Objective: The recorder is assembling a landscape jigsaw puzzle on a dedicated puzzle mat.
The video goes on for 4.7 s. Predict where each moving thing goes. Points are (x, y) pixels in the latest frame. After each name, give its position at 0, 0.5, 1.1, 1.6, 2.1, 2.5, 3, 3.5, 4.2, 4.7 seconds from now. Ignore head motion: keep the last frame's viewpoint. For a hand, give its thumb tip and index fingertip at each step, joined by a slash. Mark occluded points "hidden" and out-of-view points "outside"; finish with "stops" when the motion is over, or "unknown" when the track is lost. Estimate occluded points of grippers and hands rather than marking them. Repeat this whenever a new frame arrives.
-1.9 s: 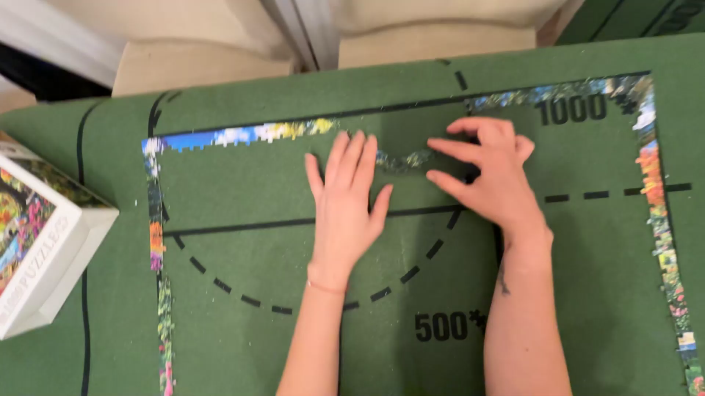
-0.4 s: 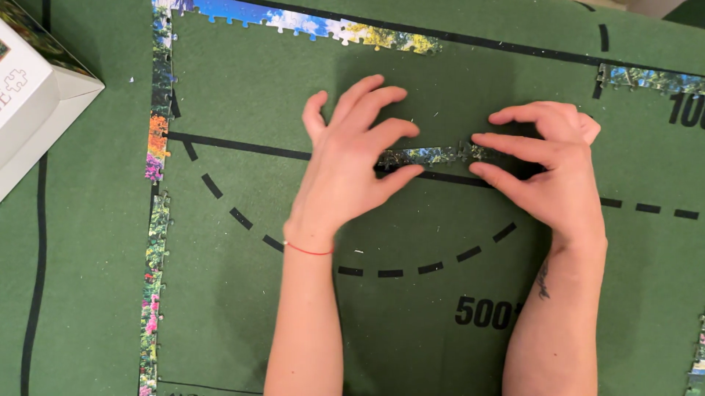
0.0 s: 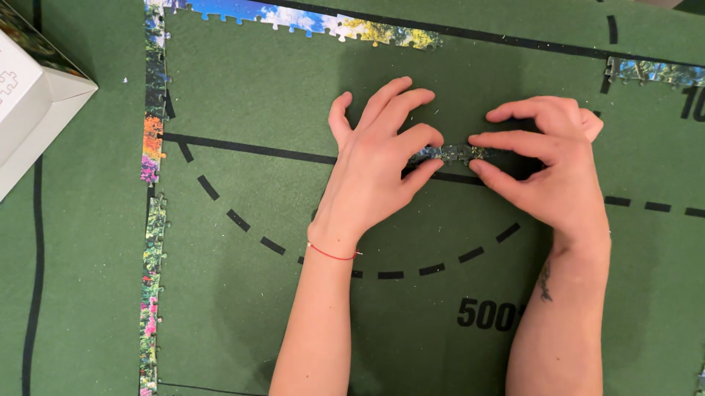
blue-green puzzle edge segment: (425, 154) (430, 154) (437, 154) (423, 153) (424, 149) (421, 149) (422, 148) (429, 148) (427, 158) (465, 143)
green foliage puzzle edge segment: (465, 153) (460, 153) (476, 157) (464, 153) (464, 155) (465, 154) (467, 151) (475, 155) (480, 151) (511, 137)
left hand: (433, 166)/(430, 150) (434, 169)/(432, 163) (421, 186)/(443, 171) (414, 169)/(417, 144) (421, 171)/(425, 170) (408, 181)/(428, 169) (407, 181)/(427, 167) (409, 178)/(427, 168) (434, 162)/(422, 158) (437, 153)/(437, 150)
right hand: (476, 170)/(478, 143) (471, 167)/(471, 143) (475, 175)/(471, 145) (473, 169)/(476, 144) (459, 175)/(461, 136) (449, 171)/(455, 149) (451, 164)/(457, 148) (455, 164)/(456, 148) (462, 154)/(464, 122) (479, 138)/(484, 116)

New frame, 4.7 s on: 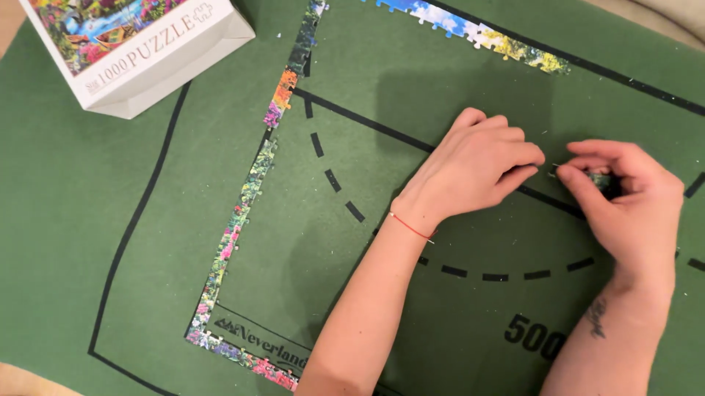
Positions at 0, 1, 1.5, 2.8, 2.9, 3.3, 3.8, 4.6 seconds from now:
blue-green puzzle edge segment: (554, 171) (532, 151) (539, 165) (210, 117) (214, 116) (213, 114) (209, 109) (195, 104)
dark speckled puzzle edge segment: hidden (486, 148) (492, 118) stops
left hand: (530, 171)/(531, 168) (490, 168)/(493, 138) (476, 114)/(481, 72) (243, 154)/(219, 123) (246, 152)/(220, 126) (245, 154)/(226, 127) (246, 152)/(235, 127) (249, 155)/(244, 118)
right hand: (565, 171)/(576, 152) (523, 171)/(525, 138) (552, 168)/(561, 170) (274, 112)/(265, 96) (276, 114)/(273, 94) (274, 114)/(271, 99) (273, 115)/(263, 82) (283, 100)/(255, 89)

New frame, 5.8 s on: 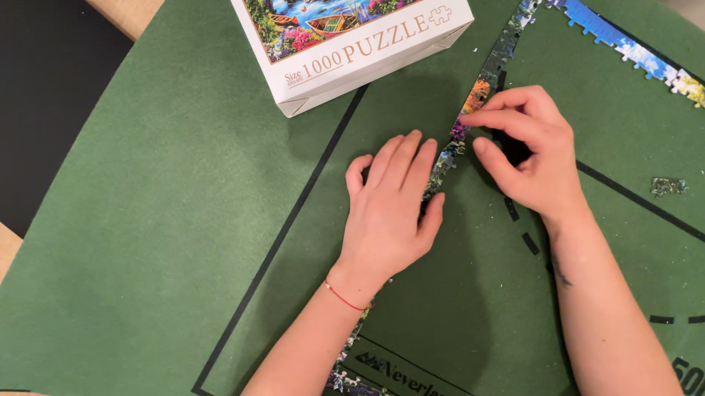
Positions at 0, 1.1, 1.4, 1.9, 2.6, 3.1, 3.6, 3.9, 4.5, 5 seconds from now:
left hand: (438, 197)/(429, 143) (425, 190)/(414, 116) (402, 196)/(393, 115) (412, 200)/(406, 126) (390, 212)/(426, 162) (403, 215)/(430, 198) (405, 220)/(432, 189) (406, 217)/(433, 190) (415, 219)/(433, 170) (421, 216)/(432, 173)
right hand: (481, 141)/(469, 119) (471, 124)/(454, 109) (485, 129)/(469, 111) (478, 140)/(462, 119) (496, 128)/(478, 123) (493, 176)/(461, 170) (484, 170)/(459, 162) (499, 146)/(475, 142) (472, 158)/(437, 142) (456, 161)/(451, 152)

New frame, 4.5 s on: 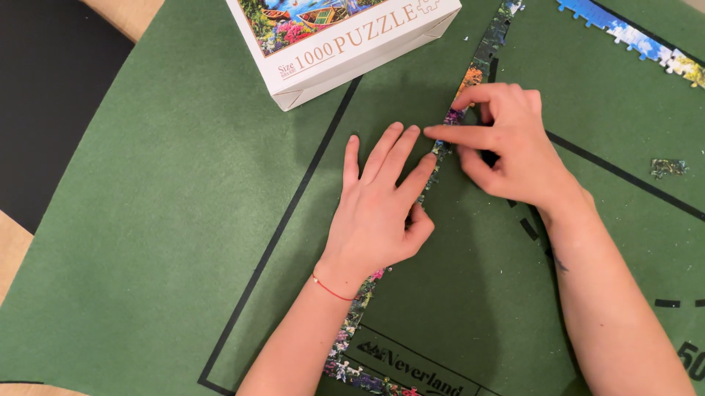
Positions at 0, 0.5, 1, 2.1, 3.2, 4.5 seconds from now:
blue-green puzzle edge segment: (443, 143) (444, 147) (544, 92) (583, 152) stops
green foliage puzzle edge segment: hidden hidden hidden outside (480, 138) (468, 125)
left hand: (412, 210)/(428, 160) (418, 207)/(428, 164) (419, 206)/(438, 153) (414, 212)/(438, 151) (440, 193)/(436, 152) (441, 189)/(447, 144)
right hand: (468, 148)/(432, 133) (451, 151)/(446, 142) (555, 85)/(550, 82) outside (504, 130)/(495, 114) (463, 143)/(467, 88)

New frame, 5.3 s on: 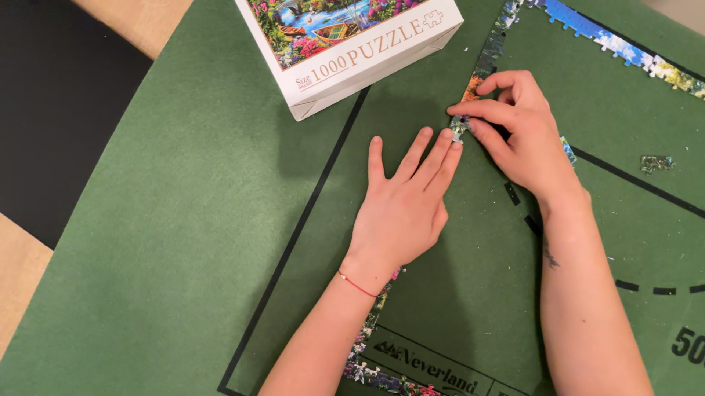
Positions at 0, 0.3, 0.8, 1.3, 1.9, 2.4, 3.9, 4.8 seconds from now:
green foliage puzzle edge segment: (457, 131) (458, 131) (452, 141) (450, 141) (451, 142) (445, 152) stops
orange and purple puzzle edge segment: (470, 93) (470, 93) (470, 93) (470, 93) (463, 106) (466, 112) stops
left hand: (434, 199)/(453, 143) (436, 199)/(451, 146) (429, 209)/(445, 159) (449, 205)/(446, 150) (455, 207)/(445, 147) (455, 208)/(445, 148) (456, 207)/(449, 147) (456, 207)/(452, 150)

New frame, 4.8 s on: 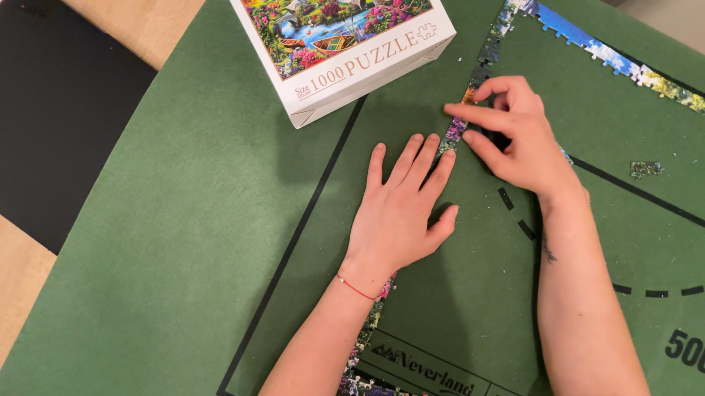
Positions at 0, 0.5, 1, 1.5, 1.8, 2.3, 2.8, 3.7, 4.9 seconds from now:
green foliage puzzle edge segment: (446, 147) (446, 147) (446, 147) (446, 147) (446, 147) (446, 147) (446, 147) (437, 153) (497, 173)
left hand: (452, 209)/(447, 152) (451, 208)/(448, 154) (401, 196)/(412, 155) (422, 195)/(416, 162) (390, 182)/(401, 141) (389, 185)/(409, 151) (396, 185)/(412, 165) (413, 201)/(403, 153) (405, 199)/(401, 151)
right hand: (470, 137)/(455, 110) (464, 135)/(453, 125) (454, 165)/(445, 132) (450, 155)/(441, 131) (449, 165)/(443, 131) (446, 166)/(443, 137) (447, 165)/(440, 127) (437, 188)/(427, 170) (501, 185)/(492, 166)

